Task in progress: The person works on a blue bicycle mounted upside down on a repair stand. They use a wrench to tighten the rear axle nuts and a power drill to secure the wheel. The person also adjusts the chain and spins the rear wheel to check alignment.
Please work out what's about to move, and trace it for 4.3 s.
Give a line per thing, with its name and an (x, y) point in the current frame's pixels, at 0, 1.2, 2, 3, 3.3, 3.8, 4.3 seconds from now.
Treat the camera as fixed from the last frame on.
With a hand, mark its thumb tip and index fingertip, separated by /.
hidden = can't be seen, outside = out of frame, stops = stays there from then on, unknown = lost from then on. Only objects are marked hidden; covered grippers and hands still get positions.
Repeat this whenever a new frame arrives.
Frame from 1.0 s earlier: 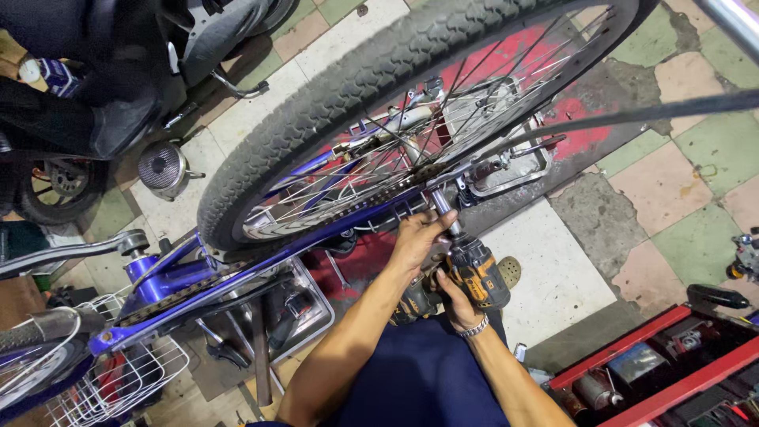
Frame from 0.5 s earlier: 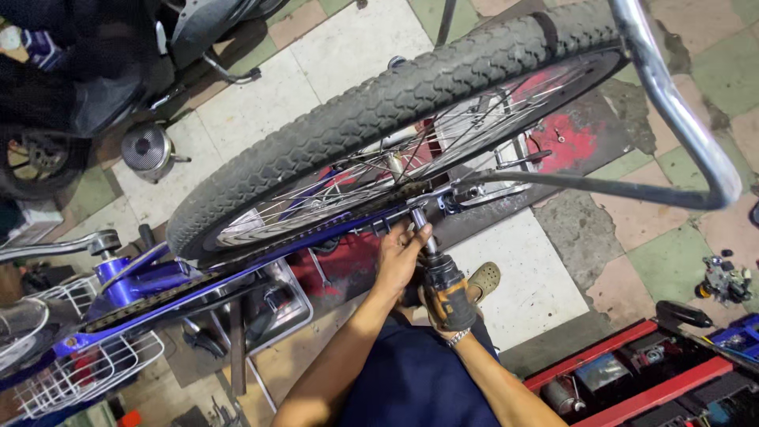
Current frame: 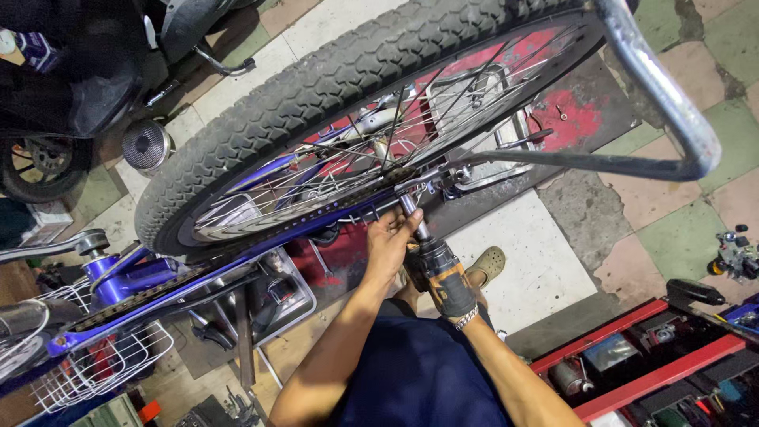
orange and black cordless impact driver: (442, 273) (436, 295) (725, 222) (651, 48) (658, 56) (659, 62) (659, 62)
ratchet wrench with dark handle: (528, 139) (528, 139) (528, 139) (517, 156) (548, 152) (615, 169) (524, 209)
left hand: (417, 215)/(416, 216) (410, 213)/(408, 212) (555, 174)/(559, 181) (511, 155)/(512, 159) (546, 149)/(536, 152) (622, 171)/(618, 178) (530, 208)/(508, 208)
right hand: (430, 275)/(432, 263) (420, 306)/(422, 288) (647, 246)/(659, 231) (623, 91)/(619, 77) (622, 99)/(624, 90) (588, 170)/(595, 179) (491, 161)/(499, 176)

